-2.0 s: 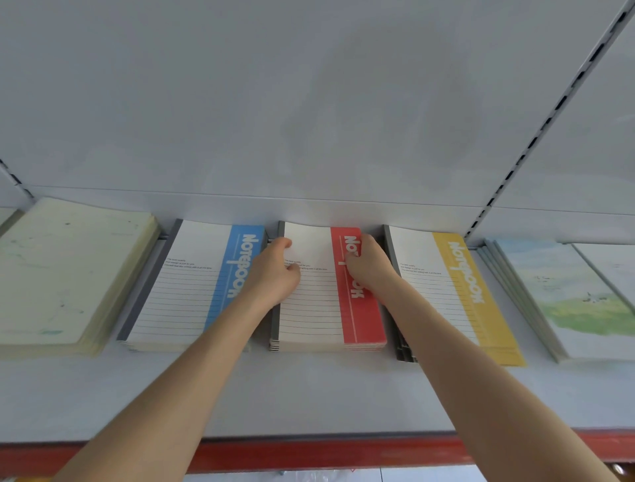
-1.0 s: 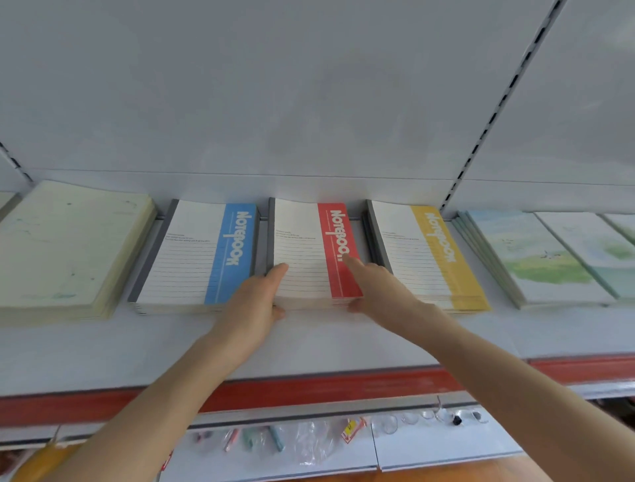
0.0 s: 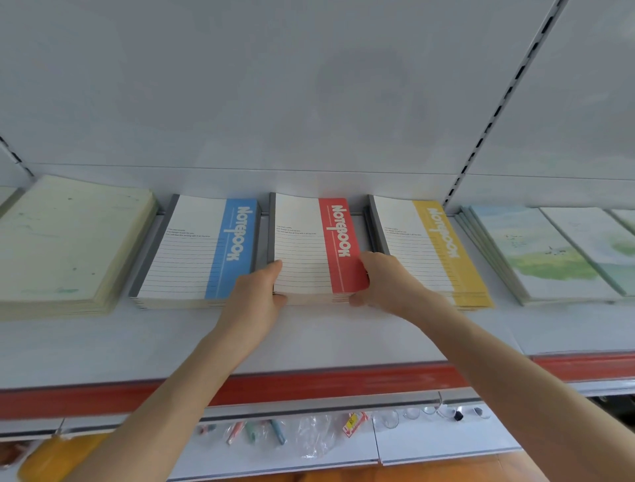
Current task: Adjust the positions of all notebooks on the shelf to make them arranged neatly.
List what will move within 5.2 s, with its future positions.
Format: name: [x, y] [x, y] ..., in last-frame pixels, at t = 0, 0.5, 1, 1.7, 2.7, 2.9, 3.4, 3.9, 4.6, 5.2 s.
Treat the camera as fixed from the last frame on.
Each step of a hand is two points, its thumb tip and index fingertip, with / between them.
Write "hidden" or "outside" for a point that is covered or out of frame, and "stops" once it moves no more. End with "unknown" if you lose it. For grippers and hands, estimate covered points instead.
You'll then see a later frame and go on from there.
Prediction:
left hand: [285, 285]/[284, 254] [273, 285]/[277, 247] [273, 289]/[280, 259] [287, 260]/[278, 243] [349, 232]/[342, 220] [392, 233]/[384, 230] [391, 233]/[383, 230] [442, 276]/[409, 245] [413, 299]/[403, 264] [407, 294]/[402, 265]
right hand: [349, 300]/[352, 273] [353, 299]/[355, 271] [358, 293]/[356, 278] [346, 258]/[346, 258] [443, 231]/[447, 219] [455, 232]/[448, 236] [442, 231]/[439, 219] [455, 272]/[452, 235] [465, 302]/[458, 265] [471, 293]/[459, 262]

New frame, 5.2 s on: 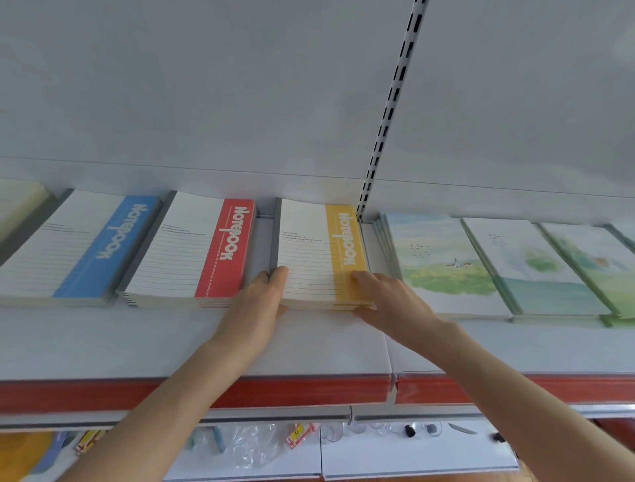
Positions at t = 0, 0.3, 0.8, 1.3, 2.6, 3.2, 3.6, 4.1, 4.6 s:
left hand: [285, 302]/[286, 271] [277, 294]/[286, 267] [282, 293]/[284, 255] [274, 294]/[282, 249] [276, 294]/[282, 251] [279, 293]/[284, 253] [272, 291]/[276, 279] [286, 250]/[282, 248] [282, 252]/[282, 235]
right hand: [352, 304]/[348, 270] [355, 303]/[349, 276] [359, 302]/[355, 276] [357, 305]/[354, 268] [366, 296]/[346, 266] [357, 303]/[351, 272] [359, 300]/[354, 286] [357, 259]/[359, 243] [347, 256]/[352, 260]

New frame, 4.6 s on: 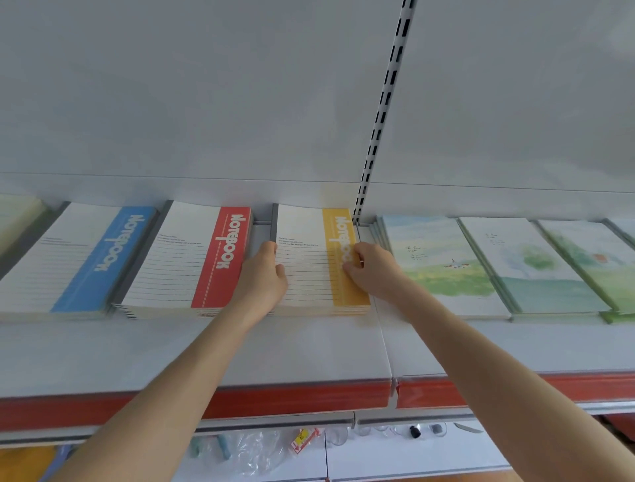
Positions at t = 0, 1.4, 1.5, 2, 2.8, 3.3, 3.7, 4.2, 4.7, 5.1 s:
stack of sky-and-meadow notebooks: [440, 263] [440, 263] [440, 263] [440, 263] [440, 267] [435, 263] [428, 262] [423, 256] stops
left hand: [279, 259]/[279, 242] [274, 251]/[281, 239] [274, 249]/[281, 237] [287, 251]/[285, 246] [450, 320]/[426, 270] [434, 313]/[416, 274] [433, 313]/[407, 266] [409, 308]/[402, 274] [405, 305]/[401, 271] [411, 306]/[398, 266]
right hand: [345, 260]/[350, 264] [355, 248]/[347, 235] [357, 248]/[350, 243] [356, 243]/[355, 228] [487, 267]/[487, 256] [469, 279]/[471, 277] [461, 272]/[459, 265] [468, 312]/[456, 270] [468, 308]/[459, 266] [459, 308]/[463, 267]

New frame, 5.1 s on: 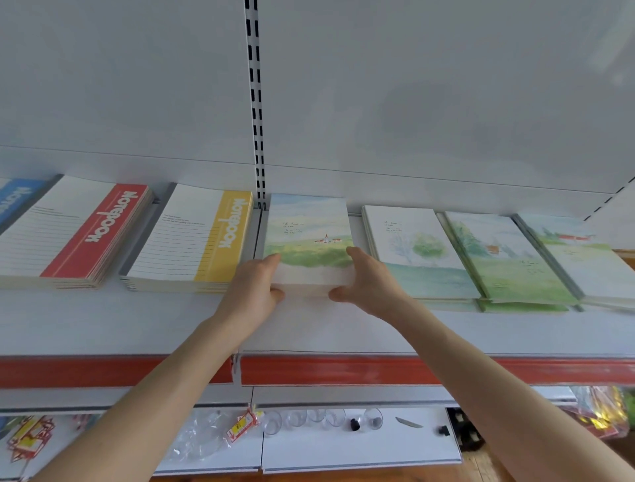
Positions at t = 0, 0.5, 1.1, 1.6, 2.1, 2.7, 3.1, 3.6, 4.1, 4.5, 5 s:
left hand: [282, 287]/[278, 248] [281, 288]/[281, 250] [284, 228]/[270, 213] [284, 229]/[277, 217] [280, 287]/[282, 248] [270, 283]/[278, 251] [270, 286]/[277, 260] [264, 282]/[275, 253] [265, 284]/[276, 254] [272, 284]/[277, 260] [275, 283]/[276, 253]
right hand: [329, 290]/[345, 251] [338, 292]/[340, 253] [334, 229]/[345, 216] [333, 228]/[340, 226] [341, 292]/[340, 254] [352, 287]/[344, 254] [351, 289]/[347, 259] [359, 284]/[347, 263] [358, 289]/[346, 270] [360, 286]/[343, 263] [360, 285]/[343, 262]

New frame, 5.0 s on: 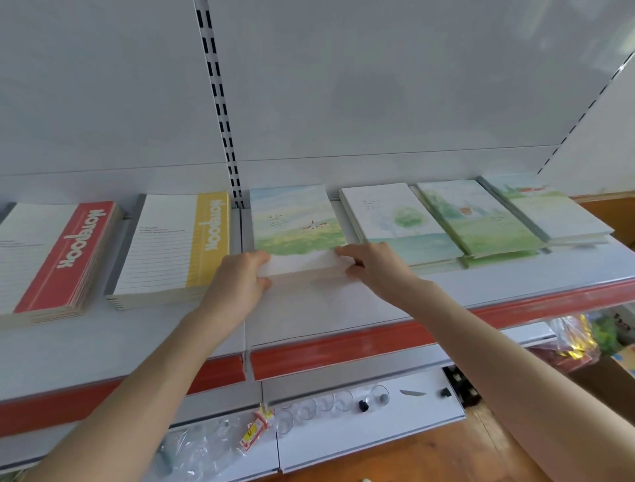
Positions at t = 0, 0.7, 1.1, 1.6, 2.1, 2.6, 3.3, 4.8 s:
left hand: [270, 275]/[265, 246] [382, 235]/[365, 230] [381, 235]/[367, 227] [398, 280]/[377, 243] [398, 266]/[379, 235] [389, 263]/[374, 241] [385, 263]/[373, 242] [372, 263]/[375, 248]
right hand: [352, 263]/[332, 244] [431, 220]/[427, 213] [423, 218]/[419, 209] [427, 277]/[409, 230] [427, 268]/[414, 229] [435, 261]/[420, 225] [432, 259]/[421, 231] [439, 255]/[434, 240]

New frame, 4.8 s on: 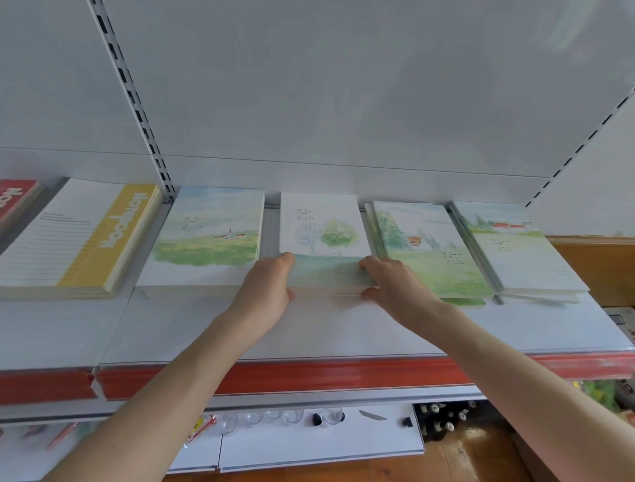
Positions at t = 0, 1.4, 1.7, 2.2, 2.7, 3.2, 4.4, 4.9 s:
left hand: [283, 286]/[291, 270] [302, 246]/[287, 245] [297, 251]/[287, 250] [297, 252]/[287, 253] [299, 246]/[285, 233] [294, 221]/[288, 211] [291, 283]/[298, 275] [337, 253]/[330, 243]
right hand: [362, 289]/[363, 270] [357, 282]/[356, 256] [354, 262]/[360, 251] [354, 263]/[359, 245] [346, 249]/[361, 243] [351, 225]/[354, 223] [361, 289]/[357, 270] [427, 260]/[421, 252]

